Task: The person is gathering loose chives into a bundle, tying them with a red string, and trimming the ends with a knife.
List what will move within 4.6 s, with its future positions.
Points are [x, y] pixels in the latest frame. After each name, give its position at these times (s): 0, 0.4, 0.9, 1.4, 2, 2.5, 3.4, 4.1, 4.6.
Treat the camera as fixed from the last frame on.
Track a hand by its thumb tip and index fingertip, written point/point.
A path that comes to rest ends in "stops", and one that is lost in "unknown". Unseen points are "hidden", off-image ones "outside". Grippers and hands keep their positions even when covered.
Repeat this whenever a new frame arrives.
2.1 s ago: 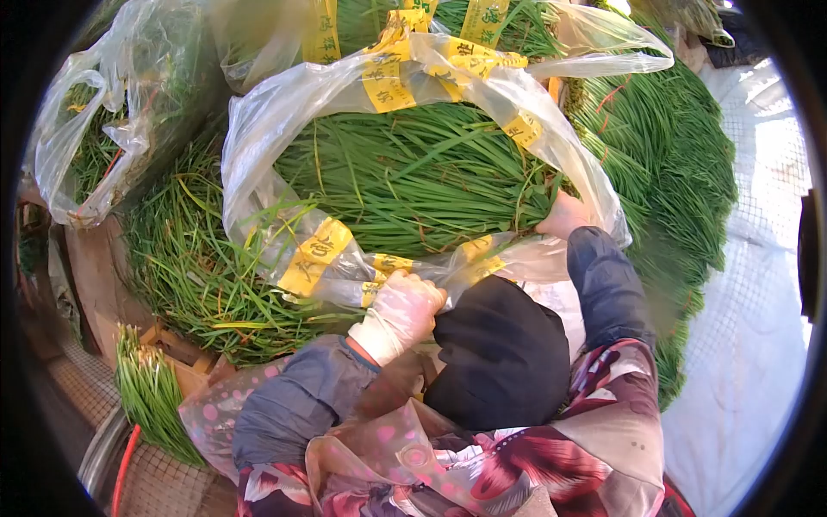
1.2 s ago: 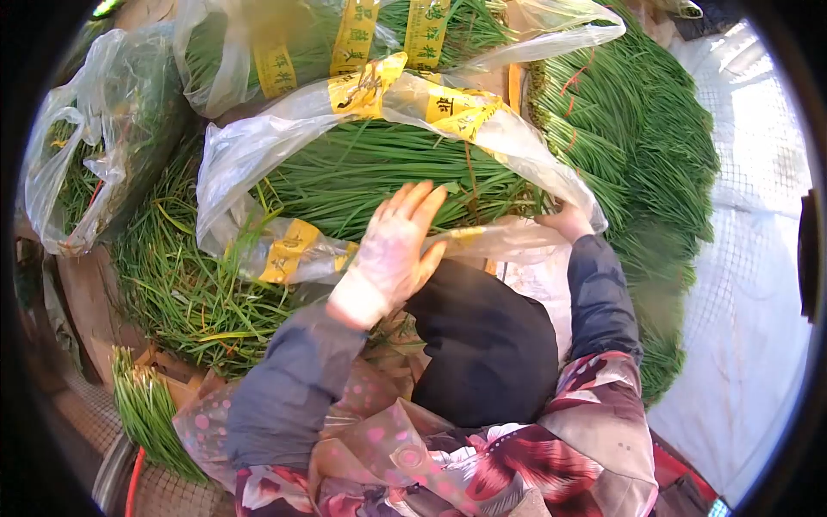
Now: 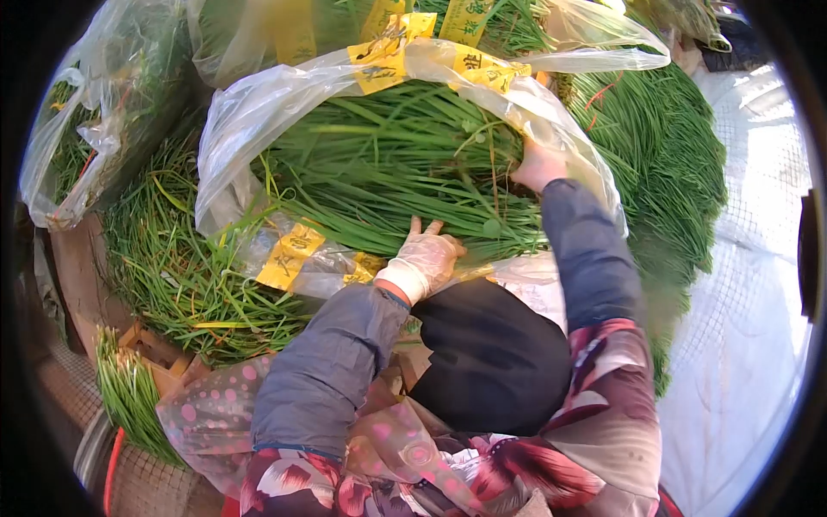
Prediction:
handful of green chives: hidden [423, 188] [413, 185] [452, 168] [380, 186] hidden [286, 409] hidden [197, 358]
left hand: [451, 256]/[461, 249] [459, 254]/[460, 240] [423, 253]/[431, 251] [468, 243]/[470, 242] [457, 290]/[466, 265] [520, 395]/[524, 293] [301, 408]/[319, 385] [222, 483]/[160, 451] [235, 335]/[231, 332]
right hand: [518, 164]/[524, 119] [537, 181]/[536, 169] [512, 209]/[528, 184] [552, 205]/[553, 166] [580, 203]/[566, 150] [717, 444]/[735, 337] [359, 449]/[353, 419] outside/[135, 432] [197, 492]/[186, 470]

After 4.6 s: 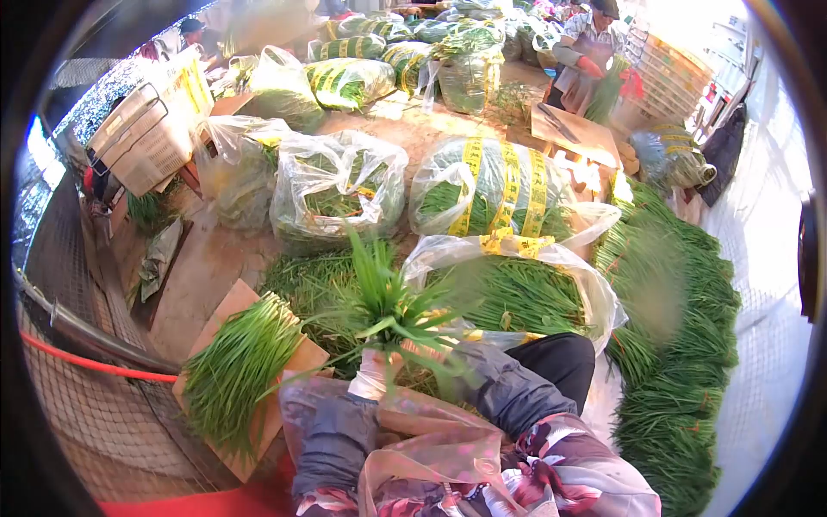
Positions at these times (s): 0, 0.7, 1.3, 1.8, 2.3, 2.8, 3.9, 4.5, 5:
handful of green chives: [392, 310] [384, 378] [387, 338] [386, 367] [363, 389] [340, 397] [333, 390] [331, 401] [350, 413]
left hand: [390, 338]/[390, 333] [376, 366]/[400, 351] [405, 407]/[363, 362] [378, 443]/[372, 415] [348, 455]/[335, 423] [319, 464]/[307, 435] [316, 444]/[292, 417] [305, 448]/[297, 418] [323, 455]/[293, 411]
right hand: [387, 321]/[372, 325] [409, 454]/[359, 448] [393, 344]/[373, 335] [431, 291]/[399, 290] [417, 282]/[406, 286] [519, 227]/[506, 230] [464, 263]/[460, 268] [375, 370]/[356, 329] [387, 383]/[384, 369]

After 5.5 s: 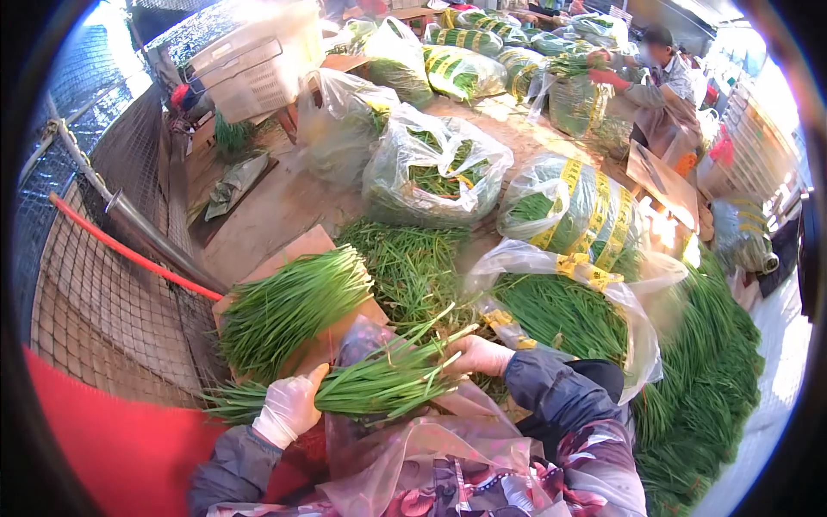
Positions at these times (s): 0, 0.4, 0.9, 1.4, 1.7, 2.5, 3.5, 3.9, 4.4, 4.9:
handful of green chives: [368, 385] [376, 388] [392, 377] [384, 357] [389, 362] [384, 375] [394, 381] [375, 387] [381, 362] [377, 362]
left hand: [320, 395]/[323, 363] [326, 398]/[326, 367] [344, 404]/[339, 370] [345, 410]/[332, 378] [346, 409]/[335, 379] [339, 410]/[330, 376] [333, 406]/[345, 373] [324, 425]/[324, 394] [350, 432]/[353, 421] [345, 419]/[355, 415]
right hand: [443, 368]/[439, 363] [446, 365]/[439, 357] [451, 311]/[452, 306] [520, 305]/[520, 296] [461, 304]/[460, 295] [476, 301]/[481, 294] [433, 347]/[436, 339] [515, 335]/[519, 334] [502, 291]/[492, 290] [425, 333]/[429, 298]

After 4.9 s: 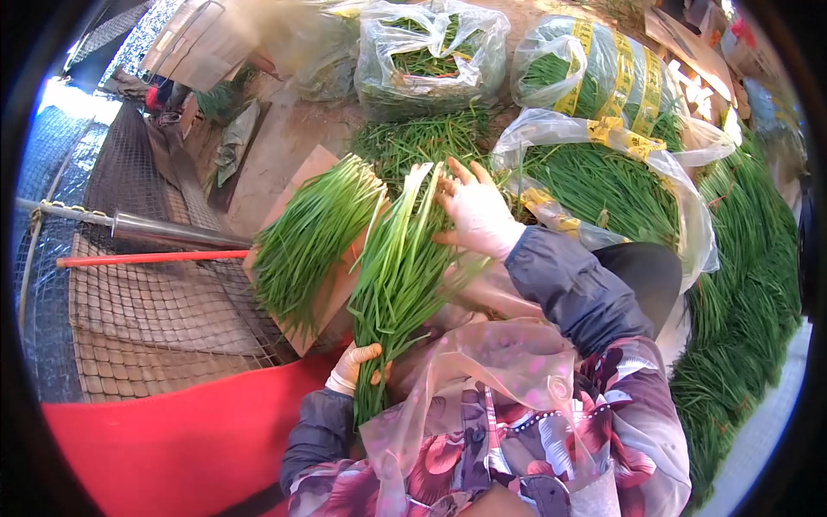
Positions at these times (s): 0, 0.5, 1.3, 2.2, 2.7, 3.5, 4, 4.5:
handful of green chives: [398, 274] [402, 278] [400, 288] [392, 269] [397, 276] [380, 312] [386, 307] [385, 305]
left hand: [374, 347]/[386, 338] [383, 344]/[388, 336] [369, 366]/[380, 360] [375, 346]/[378, 331] [383, 348]/[379, 320] [357, 360]/[334, 325] [359, 359]/[335, 328] [364, 368]/[353, 332]
right hand: [441, 231]/[438, 189] [432, 245]/[411, 203] [487, 165]/[474, 162] [483, 203]/[486, 201] [447, 206]/[431, 186] [413, 276]/[406, 268] [496, 213]/[498, 202] [480, 168]/[469, 169]

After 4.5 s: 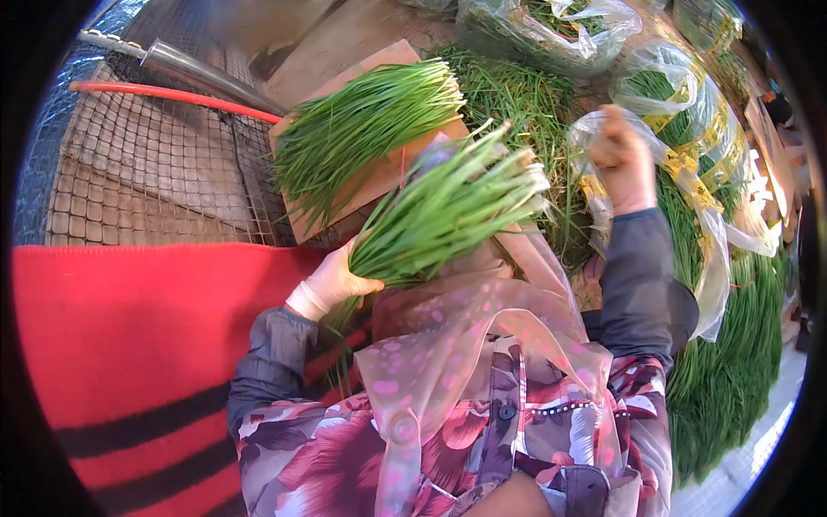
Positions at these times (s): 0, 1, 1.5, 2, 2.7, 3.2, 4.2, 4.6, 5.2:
handful of green chives: [437, 217] [450, 202] [447, 207] [457, 204] [446, 217] [522, 180] [480, 212] [472, 202] [384, 82]
left hand: [387, 278]/[387, 233] [426, 290]/[421, 241] [404, 283]/[416, 272] [412, 290]/[421, 263] [393, 296]/[399, 245] [437, 240]/[488, 191] [498, 164]/[533, 141] [517, 155]/[528, 126] [400, 75]/[378, 19]
right hand: [595, 129]/[583, 124] [490, 232]/[491, 238] [577, 232]/[580, 238] [520, 211]/[526, 188] [640, 183]/[647, 181] [607, 221]/[520, 167] [488, 236]/[455, 206] [518, 174]/[492, 150] [383, 64]/[382, 62]

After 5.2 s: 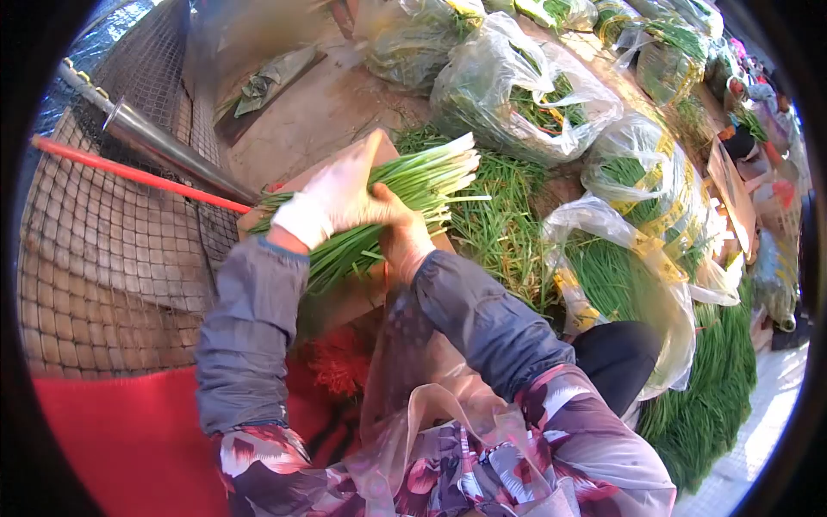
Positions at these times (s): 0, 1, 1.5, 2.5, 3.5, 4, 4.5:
handful of green chives: [375, 207] [356, 223] stops
red string: [386, 280] [386, 280] [386, 280] [381, 275] [430, 246] hidden hidden
left hand: [401, 217]/[375, 134] [359, 222]/[368, 179] [372, 246]/[365, 184] [366, 246]/[364, 184] [367, 241]/[361, 180] stops
right hand: [376, 190]/[372, 182] [432, 226]/[393, 163] [413, 208]/[375, 179] [385, 309]/[384, 306] [421, 240]/[420, 237] [403, 261]/[404, 259] [396, 222]/[394, 219]

